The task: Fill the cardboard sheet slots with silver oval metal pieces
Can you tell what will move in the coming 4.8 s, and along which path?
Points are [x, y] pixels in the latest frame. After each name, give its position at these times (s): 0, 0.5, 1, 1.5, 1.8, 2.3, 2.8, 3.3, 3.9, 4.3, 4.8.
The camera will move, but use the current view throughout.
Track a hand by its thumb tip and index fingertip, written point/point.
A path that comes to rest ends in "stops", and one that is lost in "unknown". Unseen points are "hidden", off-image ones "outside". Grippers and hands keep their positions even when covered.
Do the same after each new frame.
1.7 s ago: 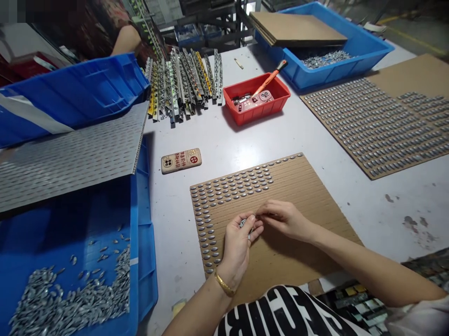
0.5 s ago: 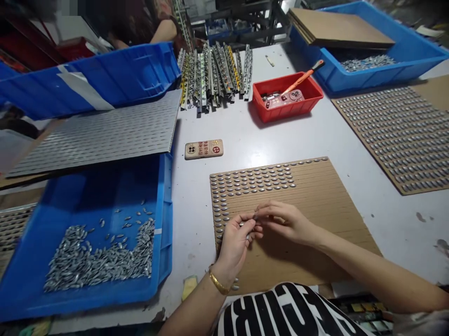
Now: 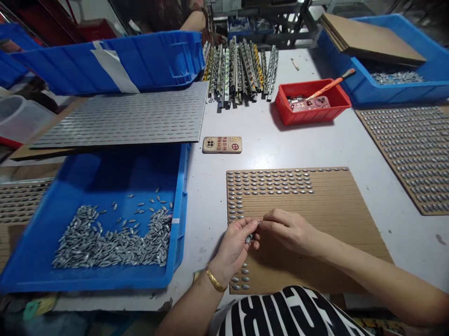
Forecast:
handful of silver oval metal pieces: [249, 238] [238, 226] [237, 229] [239, 230] [228, 220] [241, 229] [239, 224] [238, 226] [254, 226] [256, 222] [270, 223]
left hand: [259, 221]/[261, 225] [238, 215]/[241, 211] [241, 215]/[244, 212] [245, 215]/[247, 218] [229, 210]/[232, 203] [242, 212]/[247, 218] [252, 216]/[252, 213] [238, 211]/[241, 208] [256, 216]/[255, 214] [265, 214]/[263, 213] [271, 211]/[273, 211]
right hand: [271, 229]/[258, 228] [254, 202]/[251, 203] [251, 200]/[248, 202] [255, 220]/[248, 220] [263, 204]/[257, 204] [260, 200]/[255, 201] [255, 218]/[251, 220] [271, 202]/[265, 202] [267, 202]/[262, 200] [273, 217]/[267, 214] [285, 215]/[280, 212]

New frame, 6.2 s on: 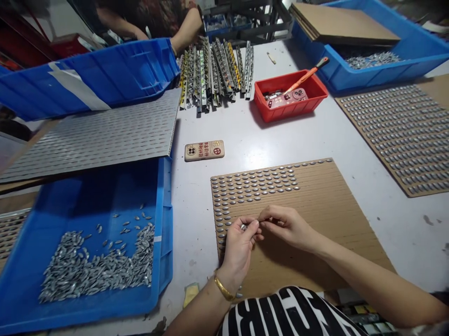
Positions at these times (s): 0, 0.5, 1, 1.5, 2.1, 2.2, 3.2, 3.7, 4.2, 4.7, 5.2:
handful of silver oval metal pieces: [246, 229] [256, 232] [254, 230] [262, 234] [263, 224] [263, 224] [268, 229] [264, 234] [269, 233] [276, 233] [273, 232]
left hand: [258, 221]/[255, 222] [255, 218]/[255, 220] [261, 221]/[258, 220] [268, 222]/[271, 216] [273, 224]/[267, 218] [272, 224]/[267, 219] [271, 220]/[271, 209] [273, 224]/[269, 219] [273, 215]/[272, 221] [279, 212]/[282, 221] [277, 220]/[275, 214]
right hand: [265, 224]/[262, 227] [273, 200]/[265, 201] [270, 217]/[264, 216] [278, 222]/[268, 219] [283, 199]/[272, 199] [283, 199]/[273, 198] [289, 216]/[284, 218] [285, 196]/[283, 198] [286, 207]/[279, 204] [289, 220]/[287, 223] [296, 195]/[291, 196]

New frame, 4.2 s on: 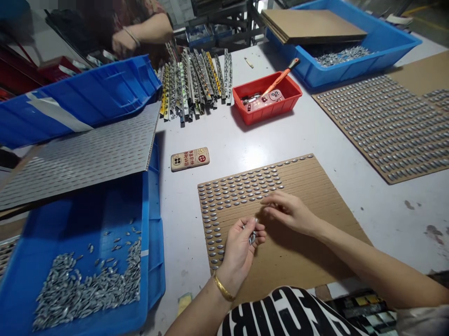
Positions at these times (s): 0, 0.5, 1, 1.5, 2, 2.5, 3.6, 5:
handful of silver oval metal pieces: [253, 237] [260, 236] [258, 236] [258, 235] [259, 235] [259, 231] [251, 241] [196, 254]
left hand: [255, 219]/[256, 224] [261, 215]/[266, 223] [261, 223]/[260, 217] [258, 219]/[261, 217] [264, 221]/[264, 218] [268, 221]/[260, 216] [255, 225]/[253, 224] [193, 244]/[193, 238]
right hand: [268, 209]/[263, 206] [271, 222]/[270, 225] [279, 196]/[275, 197] [279, 196]/[273, 194] [272, 218]/[267, 220] [271, 224]/[268, 223] [286, 192]/[280, 195] [228, 218]/[221, 219]

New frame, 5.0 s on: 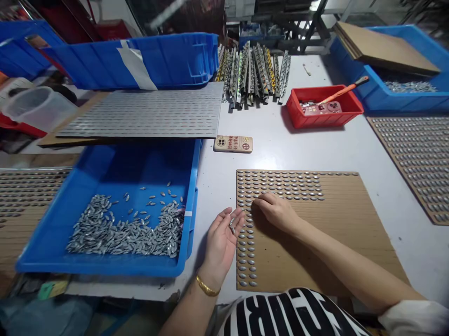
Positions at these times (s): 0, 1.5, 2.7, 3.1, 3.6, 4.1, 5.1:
handful of silver oval metal pieces: [233, 225] [250, 230] [266, 235] [264, 231] [267, 227] [274, 233] [270, 225]
left hand: [233, 215]/[231, 210] [250, 215]/[254, 212] [273, 220]/[273, 219] [271, 226]/[266, 217] [256, 207]/[266, 208] [262, 204]/[271, 205] [258, 201]/[268, 203]
right hand: [262, 204]/[253, 203] [271, 205]/[261, 203] [281, 224]/[272, 219] [280, 206]/[272, 204] [278, 215]/[269, 208] [284, 227]/[273, 226] [286, 207]/[280, 203]

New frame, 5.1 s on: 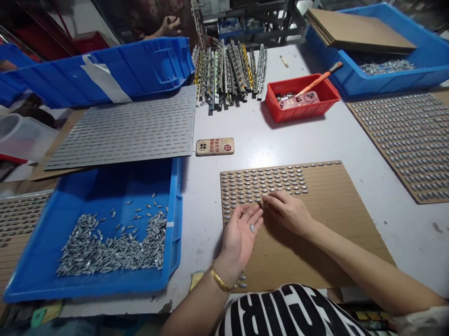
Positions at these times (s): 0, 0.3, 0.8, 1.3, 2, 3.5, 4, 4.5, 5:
handful of silver oval metal pieces: hidden hidden hidden hidden hidden [92, 245] [124, 237] [227, 237] [226, 236]
left hand: [239, 205]/[249, 206] [235, 202]/[249, 198] [236, 206]/[245, 198] [159, 216]/[158, 209] [168, 252]/[166, 237] [74, 243]/[73, 247] [109, 233]/[107, 227] [217, 221]/[224, 216] [220, 219]/[224, 217]
right hand: [269, 206]/[263, 203] [261, 227]/[253, 223] [273, 218]/[265, 214] [282, 204]/[272, 202] [294, 225]/[287, 215] [284, 245]/[279, 237] [269, 246]/[263, 240] [243, 233]/[234, 226] [241, 232]/[240, 234]

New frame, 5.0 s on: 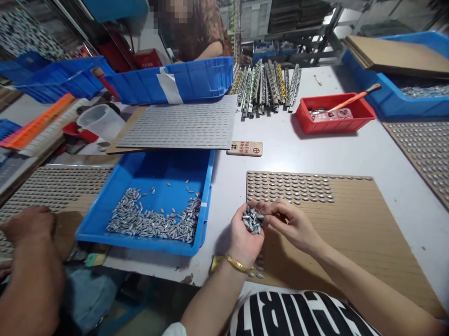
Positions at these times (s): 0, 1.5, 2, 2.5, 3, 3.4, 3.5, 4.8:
handful of silver oval metal pieces: [253, 220] [235, 233] [232, 235] [226, 231] [228, 235] stops
left hand: [248, 205]/[252, 204] [246, 226]/[245, 233] [236, 223]/[237, 231] [234, 223]/[237, 230] [231, 222]/[234, 231] stops
right hand: [269, 217]/[267, 219] [250, 223]/[251, 228] [243, 222]/[243, 226] [241, 221]/[241, 226] [239, 221]/[239, 226] [238, 222]/[237, 227] [237, 223]/[238, 227] [232, 223]/[233, 228]

